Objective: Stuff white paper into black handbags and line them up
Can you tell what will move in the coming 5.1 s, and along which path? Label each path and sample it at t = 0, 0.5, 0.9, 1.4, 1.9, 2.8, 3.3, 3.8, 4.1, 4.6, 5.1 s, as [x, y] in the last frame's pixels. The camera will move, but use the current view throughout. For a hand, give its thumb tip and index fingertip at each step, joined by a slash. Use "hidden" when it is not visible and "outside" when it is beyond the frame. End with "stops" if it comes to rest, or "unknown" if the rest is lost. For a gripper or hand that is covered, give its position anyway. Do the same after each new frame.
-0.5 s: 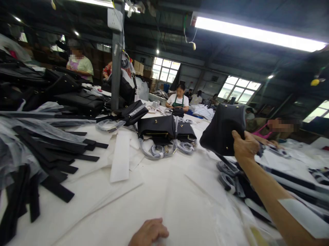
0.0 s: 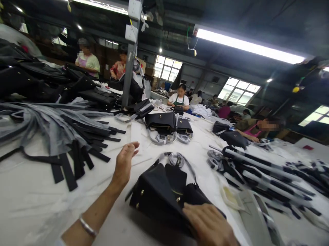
black handbag with gold clasp: [167, 195] [161, 221] [162, 221] [162, 219] [160, 218] [168, 236] [166, 238] [166, 238] [166, 239] [167, 240] [170, 242]
left hand: [135, 145]/[139, 145] outside/[153, 203] outside/[157, 211] [153, 243]/[169, 239] [158, 244]/[169, 232] [165, 235]/[164, 230] [164, 218]/[174, 198] [162, 215]/[167, 205] [164, 214]/[168, 201] [163, 217]/[167, 202] [165, 223]/[170, 206]
right hand: [196, 218]/[183, 212] outside/[172, 232] outside/[167, 222] [177, 191]/[175, 194] [174, 196]/[173, 200] [176, 188]/[180, 190] [221, 204]/[217, 203] [174, 200]/[172, 205] [180, 199]/[176, 201] [171, 196]/[171, 201] [198, 195]/[194, 197]

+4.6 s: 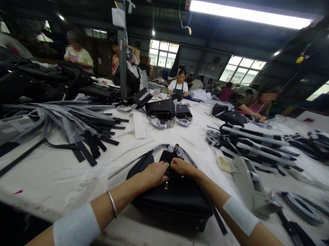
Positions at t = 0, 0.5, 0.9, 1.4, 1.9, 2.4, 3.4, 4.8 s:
black handbag with gold clasp: [170, 192] [172, 192] [172, 194] [173, 196] [172, 195] [171, 197] [168, 201] [165, 202]
left hand: [166, 179]/[169, 170] [168, 183]/[171, 172] [168, 182]/[170, 175] [182, 180]/[181, 173] [182, 171]/[179, 169] [184, 162]/[181, 168] [176, 175]/[179, 174] [174, 187]/[173, 181]
right hand: [172, 166]/[172, 169] [193, 162]/[190, 164] [179, 175]/[178, 180] [188, 172]/[186, 175] [201, 171]/[199, 173] [185, 182]/[183, 183] [185, 171]/[185, 177] [178, 175]/[179, 174]

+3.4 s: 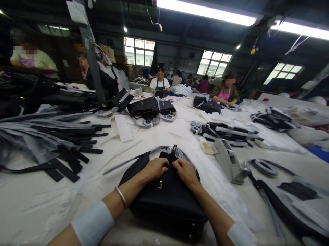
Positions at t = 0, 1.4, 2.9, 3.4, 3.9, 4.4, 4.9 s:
black handbag with gold clasp: [162, 194] [160, 196] [164, 201] [164, 200] [163, 198] [162, 195] [162, 193]
left hand: [167, 169]/[169, 167] [166, 180]/[164, 175] [169, 194]/[163, 182] [168, 194]/[167, 182] [168, 193]/[166, 183] [166, 179]/[167, 175] [174, 168]/[173, 172]
right hand: [174, 163]/[175, 168] [169, 168]/[170, 168] [170, 163]/[168, 164] [180, 177]/[180, 180] [173, 173]/[171, 174] [171, 170]/[172, 169] [179, 163]/[182, 163]

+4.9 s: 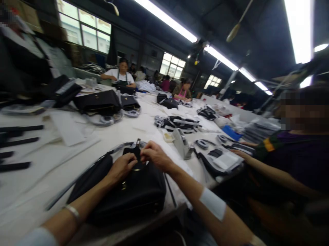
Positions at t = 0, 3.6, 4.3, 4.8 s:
black handbag with gold clasp: [126, 187] [94, 187] [133, 180] [133, 173]
white paper sheet: hidden [132, 164] [154, 122] [124, 180]
left hand: [138, 161]/[137, 165] [139, 190]/[140, 173] [113, 192]/[125, 178] [116, 195]/[126, 186]
right hand: [142, 154]/[145, 153] [150, 157]/[138, 160] [165, 133]/[161, 132] [145, 180]/[132, 178]

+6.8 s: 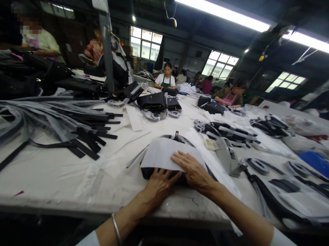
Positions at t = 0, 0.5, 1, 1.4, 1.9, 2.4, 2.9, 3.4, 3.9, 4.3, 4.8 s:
white paper sheet: [172, 156] [176, 163] [177, 162] [176, 162] [175, 162] [174, 164] [174, 169] [173, 169] [174, 169] [175, 170] [173, 169]
left hand: [175, 189]/[181, 173] [161, 188]/[165, 178] [175, 165]/[177, 160] [173, 167]/[178, 164] [171, 168]/[172, 173] [178, 159]/[178, 158] [172, 154]/[171, 153] [172, 151]/[169, 152] [164, 150]/[166, 147] [173, 149]/[173, 154] [184, 171]/[185, 170]
right hand: [185, 171]/[172, 159] [173, 190]/[169, 168] [178, 176]/[172, 167] [179, 164]/[177, 166] [177, 168]/[177, 172] [182, 159]/[177, 158] [176, 157]/[174, 154] [177, 151]/[179, 153] [185, 146]/[183, 143] [176, 156]/[180, 159] [175, 158]/[175, 152]

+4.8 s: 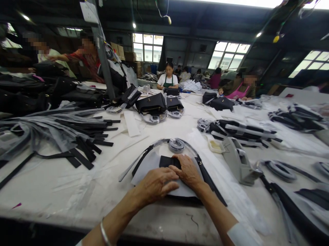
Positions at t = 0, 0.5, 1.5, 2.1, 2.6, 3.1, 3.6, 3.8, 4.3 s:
white paper sheet: [169, 178] [167, 178] [176, 181] [169, 179] [169, 177] [171, 180] [171, 179] [171, 177] [165, 177]
left hand: [178, 182]/[180, 180] [174, 199]/[178, 180] [178, 202]/[179, 183] [174, 201]/[176, 186] [174, 197]/[176, 187] [168, 161]/[163, 157] [166, 158]/[159, 155] [167, 158]/[160, 152] [167, 165]/[160, 153]
right hand: [173, 165]/[172, 158] [173, 164]/[173, 156] [197, 173]/[195, 171] [174, 177]/[170, 182] [174, 174]/[175, 170] [174, 170]/[181, 157] [178, 160]/[184, 161] [178, 161]/[184, 161] [168, 170]/[171, 154]

